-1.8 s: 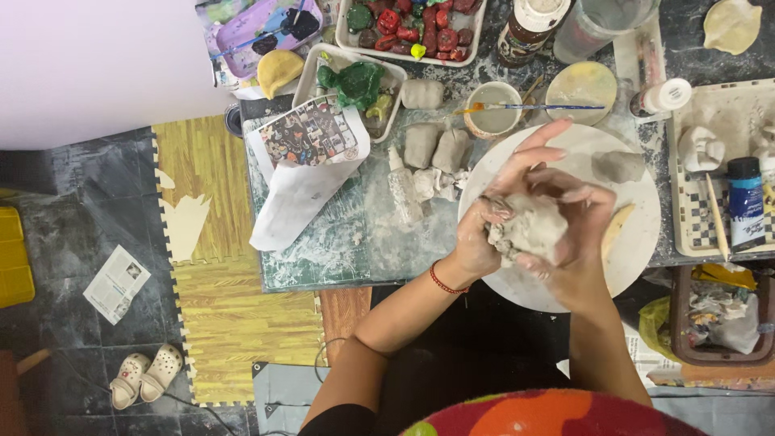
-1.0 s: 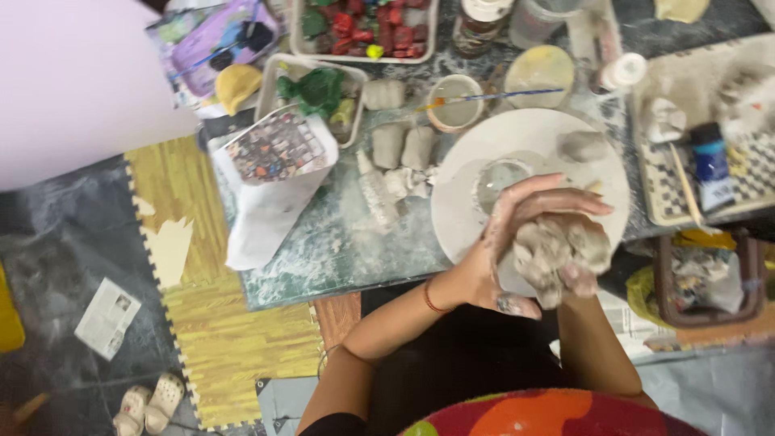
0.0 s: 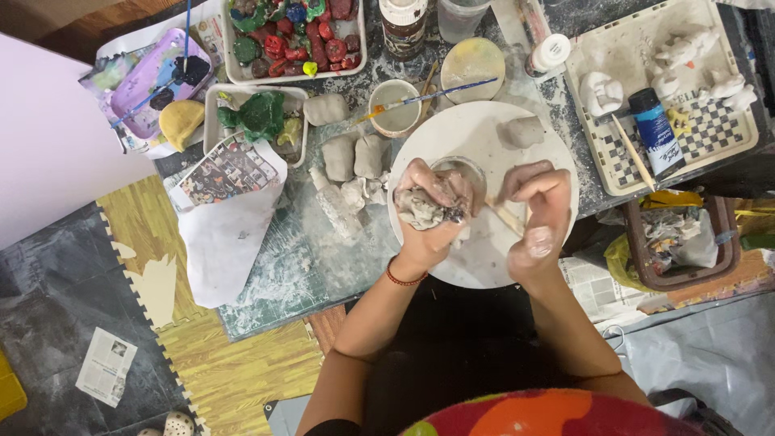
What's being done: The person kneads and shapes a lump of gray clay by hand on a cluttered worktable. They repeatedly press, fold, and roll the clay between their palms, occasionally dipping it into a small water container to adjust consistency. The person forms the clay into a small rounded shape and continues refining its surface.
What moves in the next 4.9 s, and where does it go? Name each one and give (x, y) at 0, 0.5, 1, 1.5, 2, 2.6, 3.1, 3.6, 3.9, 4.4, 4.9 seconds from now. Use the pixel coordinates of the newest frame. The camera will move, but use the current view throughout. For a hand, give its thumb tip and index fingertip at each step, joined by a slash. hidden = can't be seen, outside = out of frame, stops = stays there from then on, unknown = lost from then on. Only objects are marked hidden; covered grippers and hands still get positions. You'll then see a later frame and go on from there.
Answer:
kneaded gray clay lump: (423, 208) (501, 196) (510, 204) (515, 208) (494, 217) (500, 215) (503, 213) (496, 226) (501, 219) (537, 231) (528, 237)
left hand: (473, 214)/(443, 198) (511, 204)/(489, 150) (536, 213)/(501, 174) (500, 202)/(491, 196) (457, 176)/(478, 169) (483, 179)/(536, 153) (495, 182)/(504, 190) (459, 169)/(496, 133) (478, 174)/(489, 132) (541, 208)/(534, 212) (522, 200)/(541, 225)
right hand: (525, 239)/(516, 191) (520, 178)/(518, 175) (526, 184)/(532, 188) (531, 173)/(544, 204) (531, 178)/(514, 172) (534, 208)/(554, 140) (527, 208)/(557, 145) (488, 253)/(468, 186) (497, 227)/(501, 178) (535, 223)/(555, 227) (621, 209)/(598, 220)

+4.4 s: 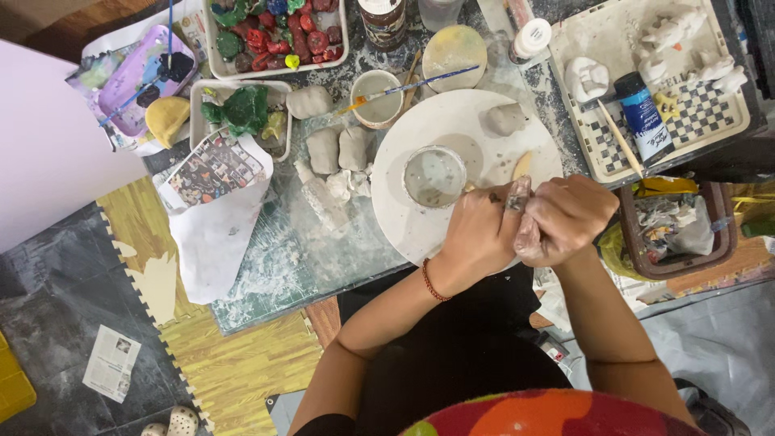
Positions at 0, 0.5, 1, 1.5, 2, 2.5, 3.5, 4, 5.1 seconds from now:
kneaded gray clay lump: (523, 220) (515, 226) (490, 244) (455, 239) (458, 236) (425, 218) (351, 244) (339, 210) (483, 251)
left hand: (527, 197)/(522, 202) (507, 189)/(528, 214) (477, 218)/(505, 145) (439, 213)/(467, 225) (413, 214)/(436, 180) (405, 204)/(419, 162) (362, 270)/(354, 218) (374, 226)/(369, 188) (493, 241)/(516, 217)
right hand: (519, 212)/(541, 216) (605, 195)/(585, 207) (528, 206)/(528, 174) (491, 301)/(482, 213) (468, 245)/(446, 197) (409, 228)/(426, 174) (357, 266)/(354, 229) (441, 214)/(450, 189) (497, 225)/(471, 202)

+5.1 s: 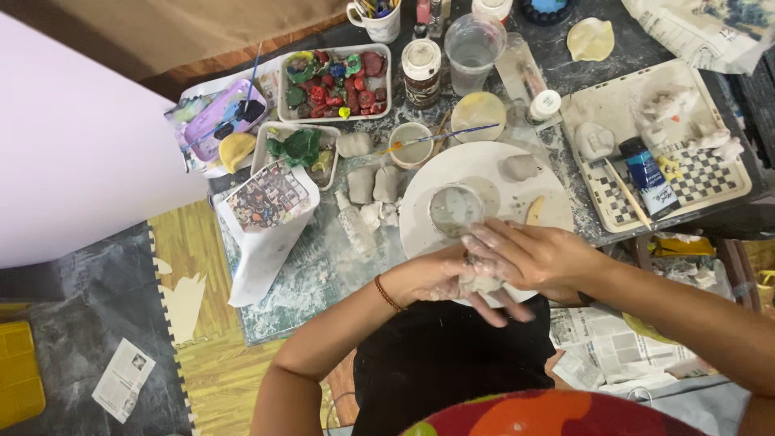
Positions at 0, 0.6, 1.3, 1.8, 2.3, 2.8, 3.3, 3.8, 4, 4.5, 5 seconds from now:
kneaded gray clay lump: (480, 276) (473, 282) (459, 285) (378, 277) (304, 278) (312, 290) (399, 256) (419, 242) stops
small clay-smeared spray bottle: (336, 229) (336, 229) (336, 229) (336, 229) (336, 229) (350, 246) (467, 262) (481, 265) (478, 267) (479, 267) (493, 254)
left hand: (487, 264)/(511, 251) (488, 290)/(484, 293) (458, 321)/(463, 231) (404, 299)/(381, 250) (330, 268)/(305, 253) (345, 296)/(316, 258) (428, 260)/(405, 230) (440, 241)/(418, 214) stops
right hand: (493, 255)/(471, 232) (495, 256)/(482, 242) (479, 294)/(480, 197) (431, 238)/(435, 195) (362, 265)/(372, 231) (364, 270)/(371, 240) (469, 282)/(463, 243) (468, 277)/(494, 246) (470, 278)/(475, 254) (470, 268)/(476, 252) (482, 254)/(494, 243)

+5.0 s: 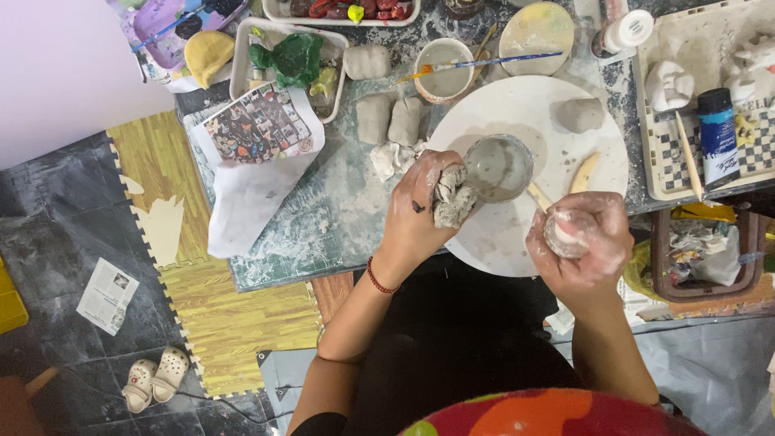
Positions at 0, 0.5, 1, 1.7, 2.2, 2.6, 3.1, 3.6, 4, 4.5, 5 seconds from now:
kneaded gray clay lump: (453, 197) (453, 198) (452, 194) (450, 194) (448, 195) (449, 203) (464, 221) (457, 225) (439, 227) (318, 222) (382, 331)
small clay-smeared spray bottle: (567, 233) (567, 231) (571, 238) (562, 245) (571, 242) (572, 243) (548, 238) (537, 239) (503, 248) (392, 249) (377, 414)
left hand: (475, 198)/(460, 163) (475, 197)/(462, 162) (473, 197)/(460, 162) (474, 199)/(458, 161) (473, 204)/(459, 163) (472, 214)/(461, 171) (481, 223)/(477, 189) (475, 228)/(472, 194) (467, 237)/(454, 201) (348, 232)/(296, 206) (423, 341)/(358, 315)
right hand: (533, 217)/(561, 212) (534, 215)/(567, 211) (541, 224)/(565, 225) (532, 227)/(559, 231) (539, 225)/(564, 224) (542, 224)/(564, 230) (519, 228)/(525, 222) (512, 221)/(523, 214) (486, 237)/(497, 222) (389, 232)/(399, 211) (419, 358)/(438, 322)

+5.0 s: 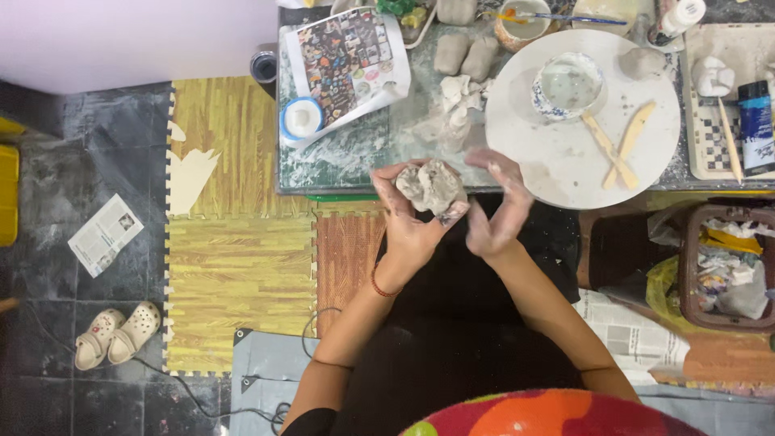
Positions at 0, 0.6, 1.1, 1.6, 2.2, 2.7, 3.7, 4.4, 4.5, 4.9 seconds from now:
kneaded gray clay lump: (430, 187) (479, 222) (492, 200) (471, 225) (489, 194) (491, 188) (530, 197) (504, 183) stops
left hand: (467, 205)/(413, 164) (448, 227)/(457, 192) (427, 168)/(457, 183) (454, 201)/(456, 177) (469, 186)/(479, 151) (473, 194)/(489, 133) (506, 181)/(539, 160) (483, 153)/(498, 153) (484, 148)/(490, 152) (468, 161)/(481, 175)
right hand: (467, 201)/(496, 155) (474, 250)/(503, 207) (551, 209)/(505, 179) (492, 224)/(492, 201) (516, 167)/(505, 164) (530, 136)/(512, 102) (513, 209)/(557, 130) (494, 157)/(515, 181) (488, 159)/(513, 183) (563, 134)/(532, 157)

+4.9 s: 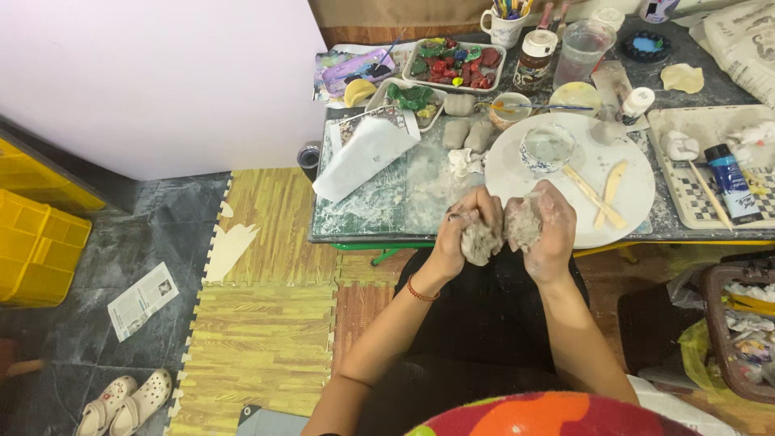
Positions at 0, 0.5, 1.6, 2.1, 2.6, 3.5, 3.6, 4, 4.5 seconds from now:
kneaded gray clay lump: (501, 233) (501, 242) (507, 210) (511, 217) (515, 232) (515, 256) (518, 254) (510, 270) (493, 261)
left hand: (471, 211)/(483, 228) (482, 222)/(519, 207) (484, 215)/(496, 178) (502, 195)/(505, 197) (490, 175)/(506, 207) (496, 221)/(543, 194) (498, 223)/(547, 210) (492, 234)/(529, 245) (471, 243)/(489, 216)
right hand: (544, 194)/(524, 216) (567, 213)/(549, 156) (534, 205)/(516, 184) (522, 205)/(526, 213) (564, 187)/(548, 197) (596, 205)/(536, 201) (590, 207)/(547, 182) (595, 220)/(602, 226) (519, 265)/(537, 243)

